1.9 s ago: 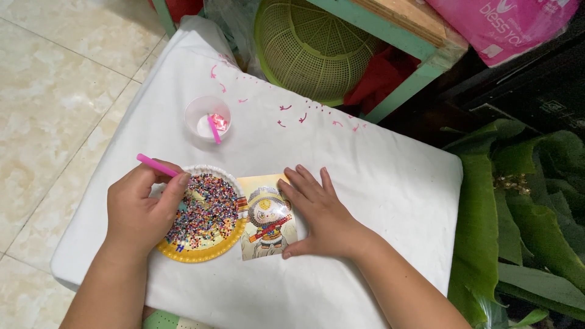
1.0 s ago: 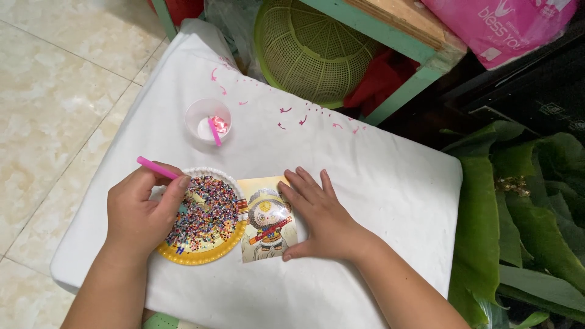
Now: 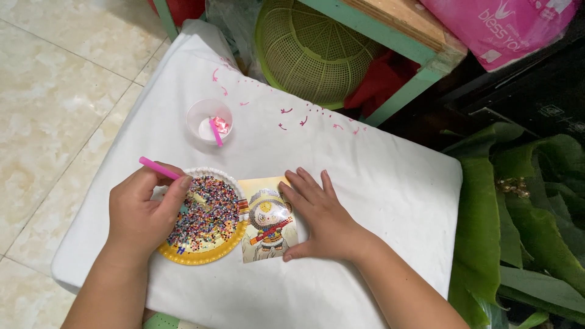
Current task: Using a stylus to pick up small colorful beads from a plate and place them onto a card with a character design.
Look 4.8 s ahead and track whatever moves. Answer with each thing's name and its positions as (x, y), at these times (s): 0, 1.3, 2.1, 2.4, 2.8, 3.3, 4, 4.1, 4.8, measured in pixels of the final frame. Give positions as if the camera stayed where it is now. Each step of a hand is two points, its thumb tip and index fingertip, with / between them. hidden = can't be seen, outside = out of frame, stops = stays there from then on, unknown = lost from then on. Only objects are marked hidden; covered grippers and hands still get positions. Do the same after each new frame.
left hand: (184, 178)/(182, 177) (182, 179)/(183, 179) (176, 180)/(172, 170) (177, 180)/(172, 171) (172, 176)/(176, 175) (174, 177)/(179, 175) (172, 174)/(170, 166) (175, 175)/(173, 167) (179, 176)/(179, 169)

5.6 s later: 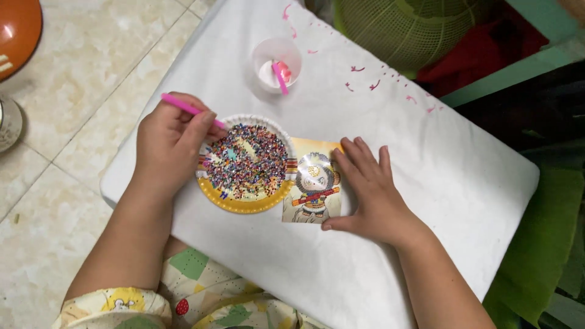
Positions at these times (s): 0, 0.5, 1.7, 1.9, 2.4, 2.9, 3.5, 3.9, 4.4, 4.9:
pink stylus pen: (194, 111) (212, 122) (215, 117) (218, 119) (216, 119) (228, 126) (248, 136) (244, 139) (234, 132) (229, 126)
left hand: (207, 113)/(207, 113) (220, 114)/(234, 116) (223, 117)/(226, 123) (226, 119)/(228, 124) (225, 119)/(225, 126) (240, 132)/(245, 128) (257, 140)/(267, 141) (251, 141)/(263, 137) (241, 136)/(248, 140) (240, 129)/(245, 135)

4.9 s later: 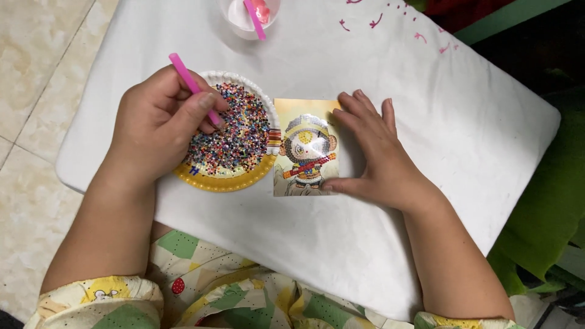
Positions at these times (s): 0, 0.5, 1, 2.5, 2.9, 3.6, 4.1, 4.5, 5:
pink stylus pen: (196, 90) (200, 93) (200, 96) (197, 97) (177, 84) (183, 83) (169, 75) (173, 75) (187, 83)
card with cartoon character design: (306, 147) (306, 148) (306, 148) (312, 145) (312, 145) (311, 143) (309, 144) (310, 144) (321, 140)
left hand: (210, 93)/(217, 99) (214, 99)/(219, 104) (212, 100)/(219, 106) (208, 100)/(216, 105) (196, 88)/(199, 88) (204, 93)/(201, 84) (191, 82)/(185, 73) (194, 83)/(190, 75) (208, 93)/(203, 83)
right hand: (325, 189)/(333, 113) (319, 141)/(325, 138) (322, 139)/(325, 145) (412, 109)/(413, 131) (391, 113)/(398, 131) (328, 165)/(326, 140) (318, 183)/(309, 152) (313, 183)/(307, 156) (312, 180)/(324, 149)

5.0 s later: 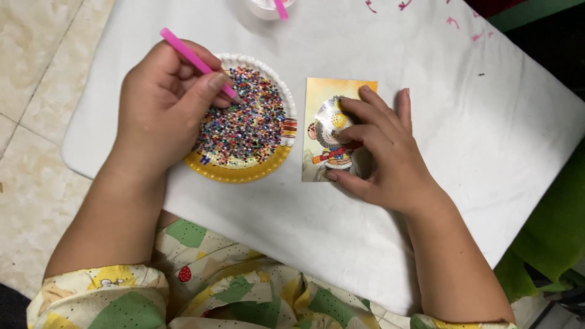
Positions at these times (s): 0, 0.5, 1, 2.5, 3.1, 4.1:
pink stylus pen: (200, 65) (199, 64) (240, 108) (185, 58) (191, 59) (260, 114)
left hand: (223, 76)/(218, 65) (220, 73)/(214, 65) (249, 118)/(251, 117) (207, 68)/(200, 63) (210, 71)/(207, 67) (262, 122)/(252, 121)
right hand: (328, 172)/(343, 140) (331, 167)/(339, 141) (338, 164)/(348, 119) (344, 157)/(355, 107) (345, 158)/(355, 106) (344, 159)/(352, 111)

